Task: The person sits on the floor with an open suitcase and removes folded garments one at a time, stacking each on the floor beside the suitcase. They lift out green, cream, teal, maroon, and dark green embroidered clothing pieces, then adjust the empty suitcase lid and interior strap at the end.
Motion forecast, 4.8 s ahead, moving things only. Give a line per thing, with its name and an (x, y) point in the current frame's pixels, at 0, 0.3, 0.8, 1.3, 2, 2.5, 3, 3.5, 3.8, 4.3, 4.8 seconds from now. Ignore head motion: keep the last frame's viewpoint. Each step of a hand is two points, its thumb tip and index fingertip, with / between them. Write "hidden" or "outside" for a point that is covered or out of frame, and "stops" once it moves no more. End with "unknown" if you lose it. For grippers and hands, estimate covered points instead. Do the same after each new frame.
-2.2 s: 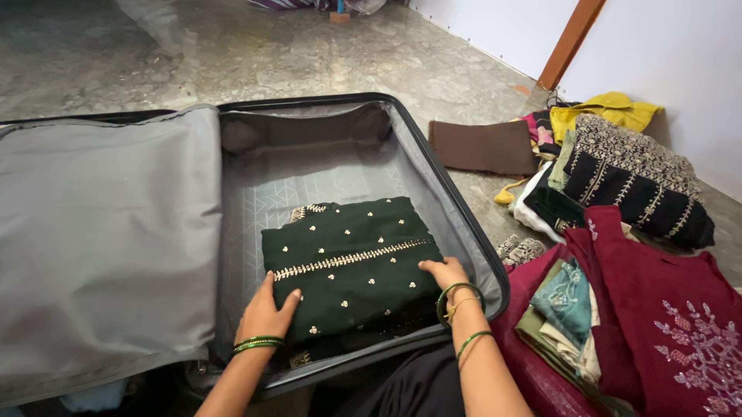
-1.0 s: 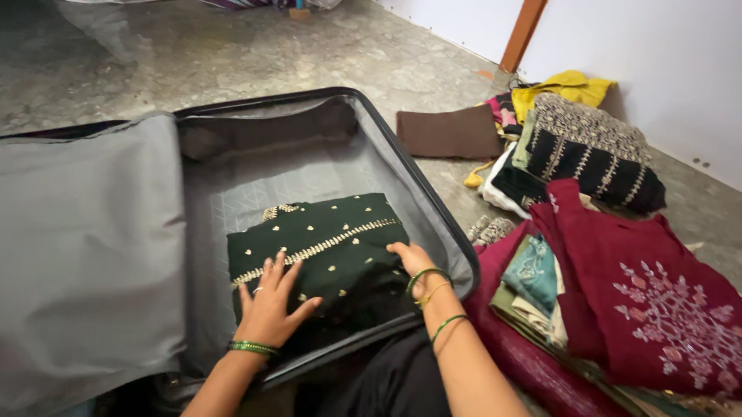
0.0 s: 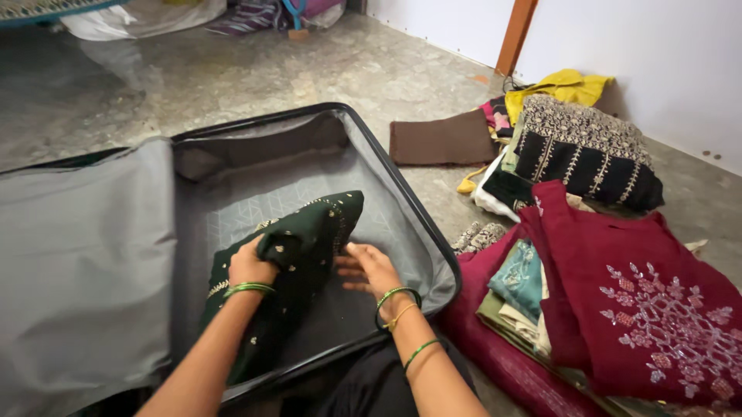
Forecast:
dark green embroidered garment: (284, 272) (266, 259) (264, 238) (274, 265) (329, 278) (579, 207) outside (649, 284) (665, 288) (537, 243) (537, 243)
left hand: (280, 246)/(276, 231) (250, 227)/(249, 224) (234, 192)/(237, 159) (262, 168)/(269, 188) (296, 179)/(301, 189) (341, 196)/(349, 191) (372, 226)/(376, 220) (339, 246)/(344, 240) (332, 255)/(334, 250) (326, 343)/(334, 314) (298, 401)/(314, 368)
right hand: (351, 245)/(344, 249) (324, 257)/(348, 229) (330, 241)/(369, 187) (361, 243)/(344, 230) (415, 242)/(395, 241) (655, 183)/(632, 177) outside (534, 279)/(547, 229) (533, 275)/(570, 227) (325, 356)/(331, 300) (310, 373)/(318, 342)

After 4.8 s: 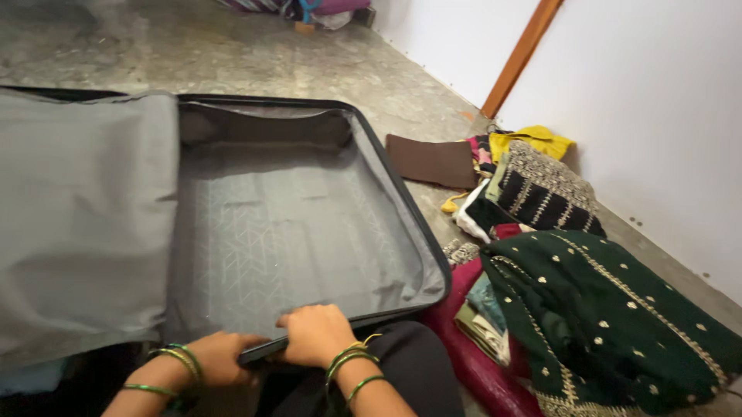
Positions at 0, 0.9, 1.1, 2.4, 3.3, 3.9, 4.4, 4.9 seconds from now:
open black suitcase: (197, 220) (187, 210) (193, 206) (159, 228) stops
grey fabric suitcase divider flap: (83, 220) (83, 220) (83, 220) (92, 204) (201, 216) (219, 219) (227, 221) (258, 229)
left hand: (256, 384)/(274, 354) (315, 331)/(305, 307) (259, 259)/(248, 231) (50, 245)/outside (284, 334)/(313, 308) (269, 341)/(307, 322) (262, 339)/(297, 311) (270, 325)/(289, 297)
right hand: (273, 357)/(283, 329) (316, 326)/(317, 301) (314, 330)/(317, 299) (302, 303)/(306, 285) (316, 313)/(297, 260) (311, 288)/(301, 276) (303, 295)/(296, 290) (348, 260)/(344, 251)

